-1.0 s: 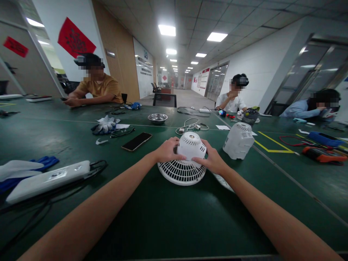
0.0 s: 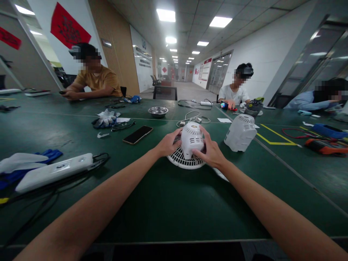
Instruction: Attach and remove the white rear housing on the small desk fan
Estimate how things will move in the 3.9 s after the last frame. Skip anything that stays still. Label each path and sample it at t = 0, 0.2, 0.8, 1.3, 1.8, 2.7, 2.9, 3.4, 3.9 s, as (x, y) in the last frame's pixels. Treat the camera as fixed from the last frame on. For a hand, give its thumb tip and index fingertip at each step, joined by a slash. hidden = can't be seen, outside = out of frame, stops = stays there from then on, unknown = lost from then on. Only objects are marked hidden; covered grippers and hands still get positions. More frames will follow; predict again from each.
left hand: (185, 143)/(186, 128) (188, 153)/(184, 123) (187, 157)/(187, 126) (189, 154)/(186, 125) (174, 134)/(174, 132) (174, 135)/(170, 144) stops
right hand: (192, 150)/(200, 126) (197, 153)/(198, 129) (198, 157)/(195, 133) (191, 152)/(199, 127) (200, 147)/(205, 126) (206, 145)/(202, 132) stops

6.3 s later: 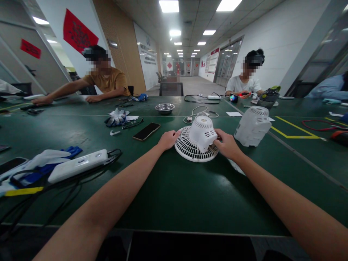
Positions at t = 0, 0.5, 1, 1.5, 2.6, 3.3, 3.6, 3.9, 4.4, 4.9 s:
white round fan grille with motor: (196, 146) (195, 146) (195, 146) (195, 145) (199, 136) stops
small white vented rear housing: (203, 133) (203, 133) (202, 132) (202, 132) hidden (229, 134) (229, 134) (229, 134) (229, 134) hidden
large white plastic fan body shell: (253, 126) (253, 126) (253, 126) (253, 126) (253, 126) (255, 126) (252, 124) (250, 123) (259, 111) (240, 119)
left hand: (181, 131)/(177, 139) (181, 131)/(178, 138) (181, 131)/(177, 139) (180, 130)/(177, 139) (185, 131)/(184, 132) stops
right hand: (215, 140)/(208, 131) (214, 140)/(211, 126) (202, 148)/(211, 122) (202, 148)/(212, 121) (220, 129)/(217, 124) (244, 124)/(261, 108) (244, 130)/(263, 124) (241, 131)/(261, 126) (245, 121)/(267, 117) (233, 127)/(249, 118)

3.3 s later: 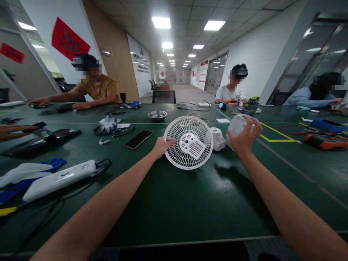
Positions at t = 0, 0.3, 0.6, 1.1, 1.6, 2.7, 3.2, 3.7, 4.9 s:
large white plastic fan body shell: (239, 131) (238, 130) (236, 129) (242, 118) (226, 125) (237, 126) (237, 127) (238, 125) (236, 131)
right hand: (230, 130)/(243, 116) (230, 135)/(247, 130) (228, 136)/(245, 131) (231, 127)/(249, 123) (220, 132)/(235, 124) (235, 129)/(251, 121) (235, 129)/(251, 122) (235, 129)/(254, 121) (209, 141)/(209, 136)

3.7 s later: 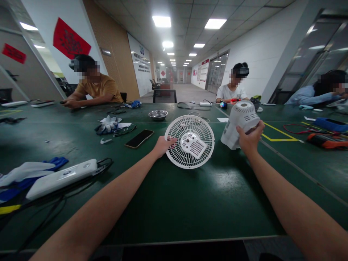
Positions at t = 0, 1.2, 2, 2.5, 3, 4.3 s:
white round fan grille with motor: (190, 141) (189, 142) (189, 137) (185, 153) (185, 155) (186, 157)
small white vented rear housing: (219, 138) (219, 138) (219, 138) (219, 138) (219, 138) (193, 134)
left hand: (178, 139)/(177, 139) (177, 139)/(177, 139) (167, 129)/(175, 137) (170, 135)/(176, 140) (174, 138)/(176, 141) (173, 142)/(181, 141)
right hand: (237, 128)/(256, 120) (210, 140)/(211, 136) (204, 136)/(203, 135) (196, 154)/(200, 141) (207, 141)/(213, 129) (201, 147)/(204, 129)

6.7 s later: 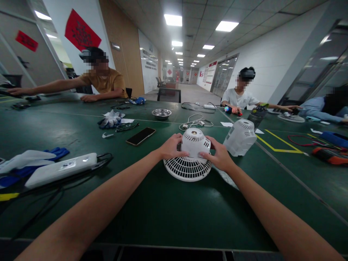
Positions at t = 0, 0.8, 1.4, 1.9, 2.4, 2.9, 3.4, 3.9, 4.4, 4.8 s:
white round fan grille with motor: (188, 162) (188, 162) (189, 161) (189, 162) (190, 161) (190, 152) (192, 144) (190, 142) (192, 144) (189, 143)
small white vented rear housing: (195, 144) (195, 143) (194, 146) (194, 144) (195, 145) (198, 139) (205, 130) (211, 132) (217, 134) (218, 141)
left hand: (188, 154)/(189, 142) (189, 155)/(190, 141) (188, 151)/(190, 131) (191, 161)/(190, 127) (193, 162)/(188, 129) (176, 135)/(176, 131) (164, 128)/(173, 132) (178, 138)/(176, 138) (180, 137)/(177, 138) (177, 138)/(175, 138)
right hand: (199, 153)/(202, 137) (198, 154)/(201, 137) (199, 158)/(201, 134) (201, 162)/(198, 136) (198, 160)/(200, 134) (202, 151)/(209, 131) (209, 141)/(207, 135) (207, 141)/(200, 142) (215, 139)/(220, 129) (216, 143)/(221, 133)

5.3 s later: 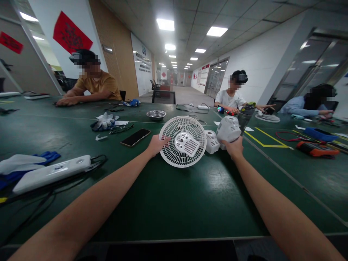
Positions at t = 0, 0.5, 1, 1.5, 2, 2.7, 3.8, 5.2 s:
right hand: (222, 140)/(235, 135) (219, 132)/(231, 127) (224, 133)/(237, 131) (230, 131)/(242, 128) (233, 131)/(244, 127) (233, 130)/(245, 125) (229, 130)/(246, 123) (204, 144)/(207, 147)

